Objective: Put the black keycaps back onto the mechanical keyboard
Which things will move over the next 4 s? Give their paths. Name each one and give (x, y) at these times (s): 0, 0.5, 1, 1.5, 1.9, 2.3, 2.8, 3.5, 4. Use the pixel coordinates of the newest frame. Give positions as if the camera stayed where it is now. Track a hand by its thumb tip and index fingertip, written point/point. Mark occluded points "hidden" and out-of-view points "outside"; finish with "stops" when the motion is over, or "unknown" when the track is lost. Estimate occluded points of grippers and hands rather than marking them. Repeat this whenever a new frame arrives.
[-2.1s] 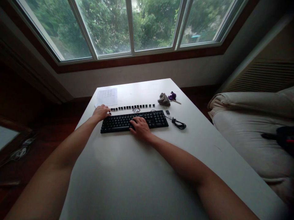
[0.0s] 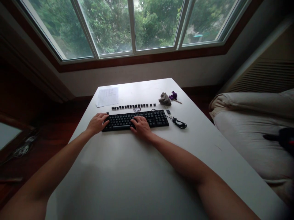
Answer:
black keycap: (107, 113) (107, 113) (107, 113) (107, 112) (107, 111) (104, 116) (104, 117) stops
left hand: (109, 121)/(110, 116) (109, 125)/(111, 117) (102, 115)/(104, 114) (106, 114)/(108, 113) (106, 113)/(107, 112) (105, 117)/(105, 116) stops

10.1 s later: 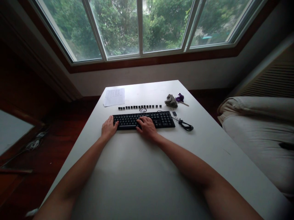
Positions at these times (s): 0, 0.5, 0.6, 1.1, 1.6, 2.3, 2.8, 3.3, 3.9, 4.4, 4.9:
left hand: (117, 121)/(113, 116) (114, 122)/(114, 117) (114, 122)/(113, 117) (118, 126)/(114, 117) (122, 129)/(119, 118) (120, 124)/(117, 116) (119, 124)/(116, 115) (120, 125)/(120, 120) (120, 127)/(121, 121) (118, 125)/(118, 122) (116, 125)/(117, 121)

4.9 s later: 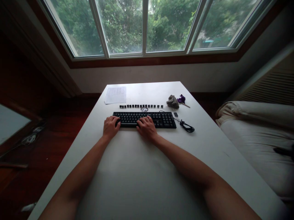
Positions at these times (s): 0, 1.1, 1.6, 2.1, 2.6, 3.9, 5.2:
left hand: (120, 122)/(120, 118) (113, 120)/(113, 116) (116, 121)/(114, 113) (117, 121)/(114, 112) (116, 112)/(117, 109) (114, 110)/(114, 108) (115, 111)/(116, 111)
right hand: (137, 127)/(137, 124) (150, 117)/(148, 117) (147, 118)/(147, 117) (145, 118)/(146, 116) (139, 124)/(138, 122) stops

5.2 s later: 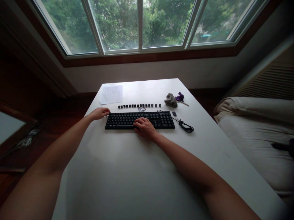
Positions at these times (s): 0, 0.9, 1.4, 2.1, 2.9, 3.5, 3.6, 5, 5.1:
left hand: (109, 114)/(110, 114) (109, 113)/(110, 113) (110, 113)/(111, 113) (109, 114)/(110, 113) (109, 113)/(109, 113) (109, 114)/(110, 114) (109, 114)/(110, 114) (119, 107)/(119, 105) (120, 107)/(120, 105)

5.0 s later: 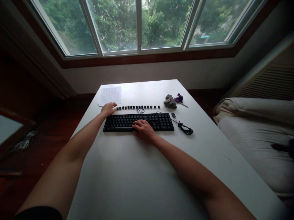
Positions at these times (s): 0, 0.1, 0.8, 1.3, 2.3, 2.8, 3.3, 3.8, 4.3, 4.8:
black keycap: (118, 108) (118, 108) (112, 113) (112, 115) (112, 116) (111, 116) hidden hidden hidden hidden
left hand: (117, 110)/(117, 107) (118, 110)/(118, 107) (112, 114)/(113, 114) (113, 116)/(115, 115) (115, 115)/(115, 115) (114, 113)/(113, 114) (108, 120)/(109, 116) (107, 119)/(108, 117) stops

